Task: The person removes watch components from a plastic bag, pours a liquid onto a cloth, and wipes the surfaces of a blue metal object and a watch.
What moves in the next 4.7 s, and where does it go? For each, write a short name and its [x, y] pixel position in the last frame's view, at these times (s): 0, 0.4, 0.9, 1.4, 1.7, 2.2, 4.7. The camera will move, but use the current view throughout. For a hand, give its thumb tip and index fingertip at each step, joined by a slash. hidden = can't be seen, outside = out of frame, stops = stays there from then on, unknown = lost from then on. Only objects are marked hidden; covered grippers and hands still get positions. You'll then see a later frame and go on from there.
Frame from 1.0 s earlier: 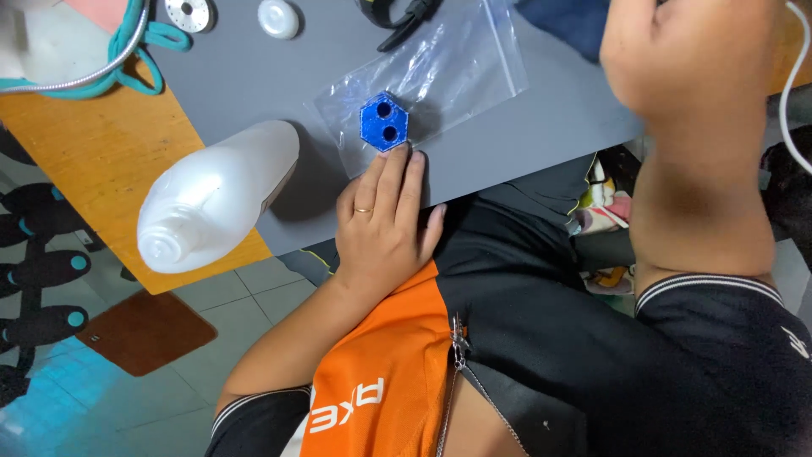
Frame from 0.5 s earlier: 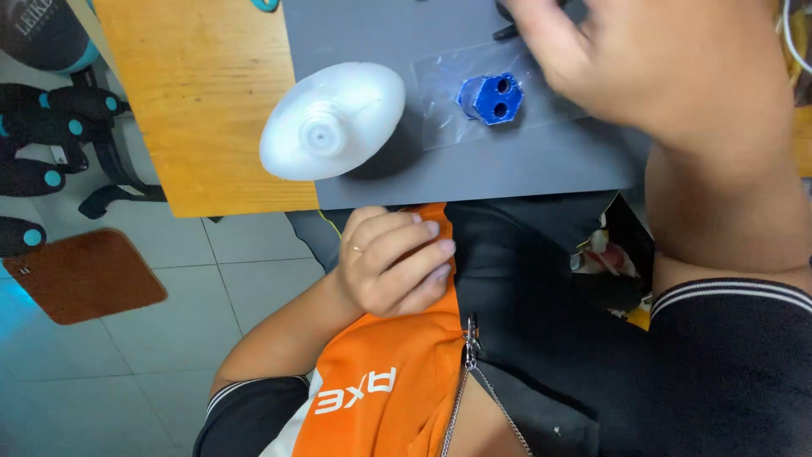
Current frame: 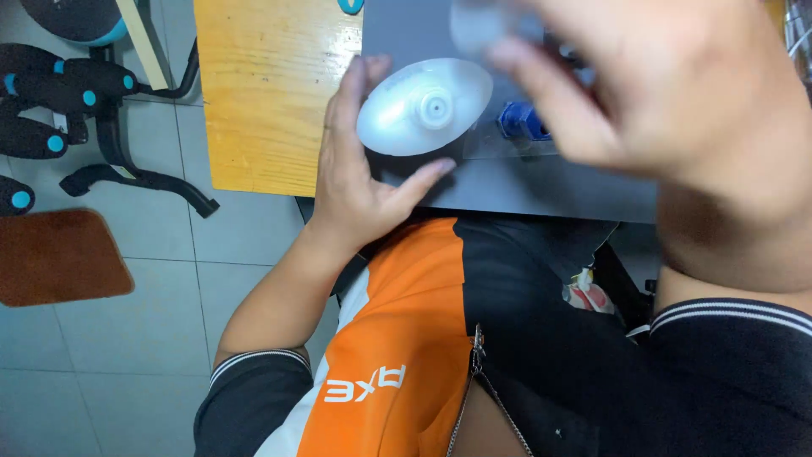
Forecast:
white plastic bottle: [424, 108] [435, 118] [451, 177] [517, 201] [531, 201] [575, 205] hidden
translucent white bottle cap: [480, 25] [470, 115] [498, 144] [525, 172] [527, 171] [565, 184] hidden
left hand: [451, 163]/[343, 68] [451, 148]/[411, 77] [467, 208]/[450, 120] [507, 261]/[525, 160] [518, 253]/[538, 150] [558, 256]/[586, 152] [512, 155]/[507, 120]
right hand: [480, 44]/[515, 23] [470, 151]/[476, 94] [553, 196]/[496, 182] [525, 256]/[645, 177] [610, 325]/[631, 161] [665, 266]/[694, 176] outside

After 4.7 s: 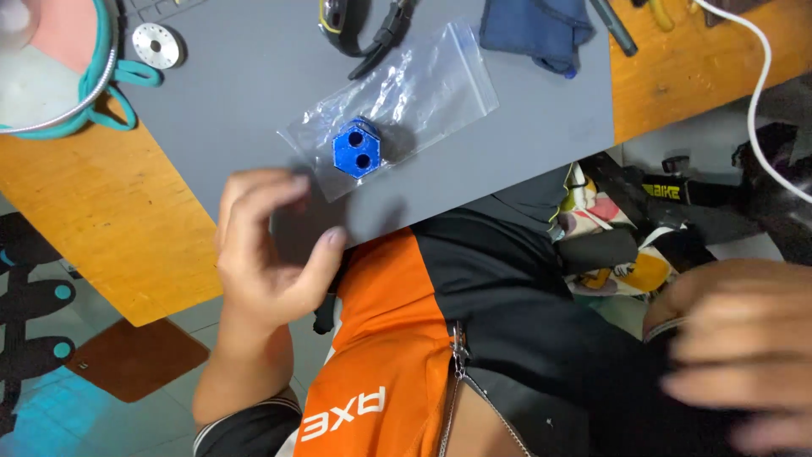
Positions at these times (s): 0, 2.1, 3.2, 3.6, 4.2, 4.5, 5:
black wristwatch with yellow rubber band: [355, 23] [336, 5] [344, 14] [346, 9] [355, 14] [362, 14] [377, 10]
left hand: [324, 225]/[295, 195] [375, 41]/outside [384, 58]/outside [375, 54]/outside [377, 48]/[327, 5] [379, 49]/[338, 4] [362, 40]/outside

